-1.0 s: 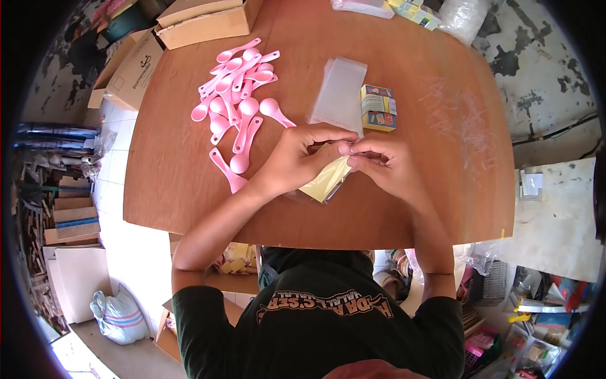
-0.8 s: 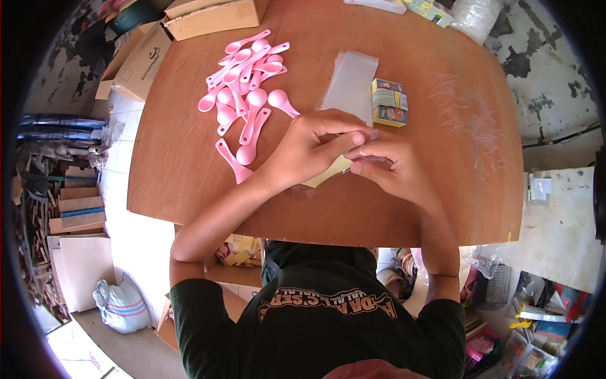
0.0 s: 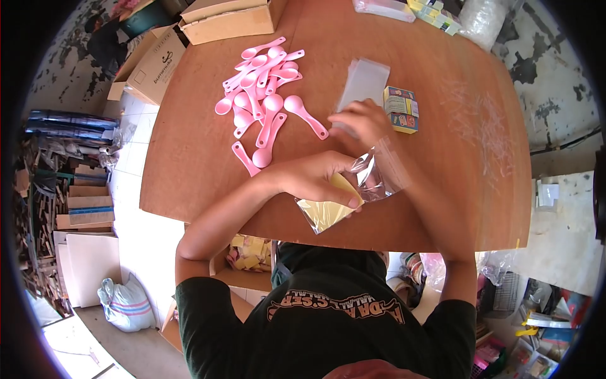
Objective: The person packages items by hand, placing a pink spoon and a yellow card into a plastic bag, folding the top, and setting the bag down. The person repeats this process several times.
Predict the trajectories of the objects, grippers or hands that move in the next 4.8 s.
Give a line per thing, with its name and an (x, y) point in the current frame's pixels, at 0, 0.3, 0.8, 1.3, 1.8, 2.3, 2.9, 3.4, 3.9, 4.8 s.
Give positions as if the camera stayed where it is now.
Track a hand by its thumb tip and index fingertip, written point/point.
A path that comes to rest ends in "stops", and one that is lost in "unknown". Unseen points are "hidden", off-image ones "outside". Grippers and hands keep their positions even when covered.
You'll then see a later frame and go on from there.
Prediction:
clear plastic bag with yellow card: (348, 192) (345, 184) (346, 172) (344, 182) (344, 184) (344, 182) (351, 178) (356, 174) (352, 183) (359, 154)
pink plastic spoon: (305, 116) (301, 119) (413, 111) (383, 152) (382, 152) (380, 149) (373, 142) (371, 153) (373, 167) (380, 151)
left hand: (358, 207)/(371, 191) (356, 202)/(369, 184) (361, 176)/(365, 154) (366, 173)/(371, 158) (365, 174)/(370, 163) (365, 174)/(371, 160) (360, 152)/(370, 160) (359, 149)/(370, 147) (360, 151)/(369, 138) (342, 127)/(351, 109)
right hand: (338, 129)/(337, 119) (324, 133)/(330, 124) (444, 113)/(432, 113) (400, 146)/(395, 144) (420, 293)/(432, 300) (417, 280)/(412, 281) (402, 129)/(401, 120) (385, 136)/(381, 130) (382, 143)/(385, 139) (471, 98)/(468, 93)

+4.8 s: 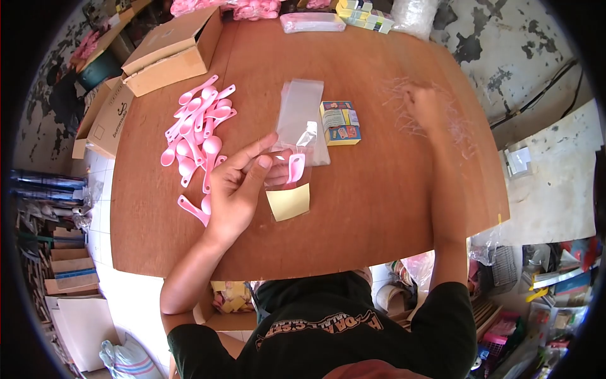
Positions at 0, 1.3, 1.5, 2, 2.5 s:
clear plastic bag with yellow card: (291, 182) (289, 169) (293, 170) (294, 181) (295, 190)
pink plastic spoon: (294, 177) (292, 164) (293, 157) (295, 165) (293, 165)
left hand: (266, 158)/(274, 136) (297, 185)/(274, 131) (297, 185)/(282, 140) (273, 160)/(281, 150) (260, 161)/(271, 150)
right hand: (412, 90)/(408, 86) (295, 117)/(292, 118) (304, 131)/(294, 121) (302, 152)/(295, 148) (312, 149)/(304, 145)

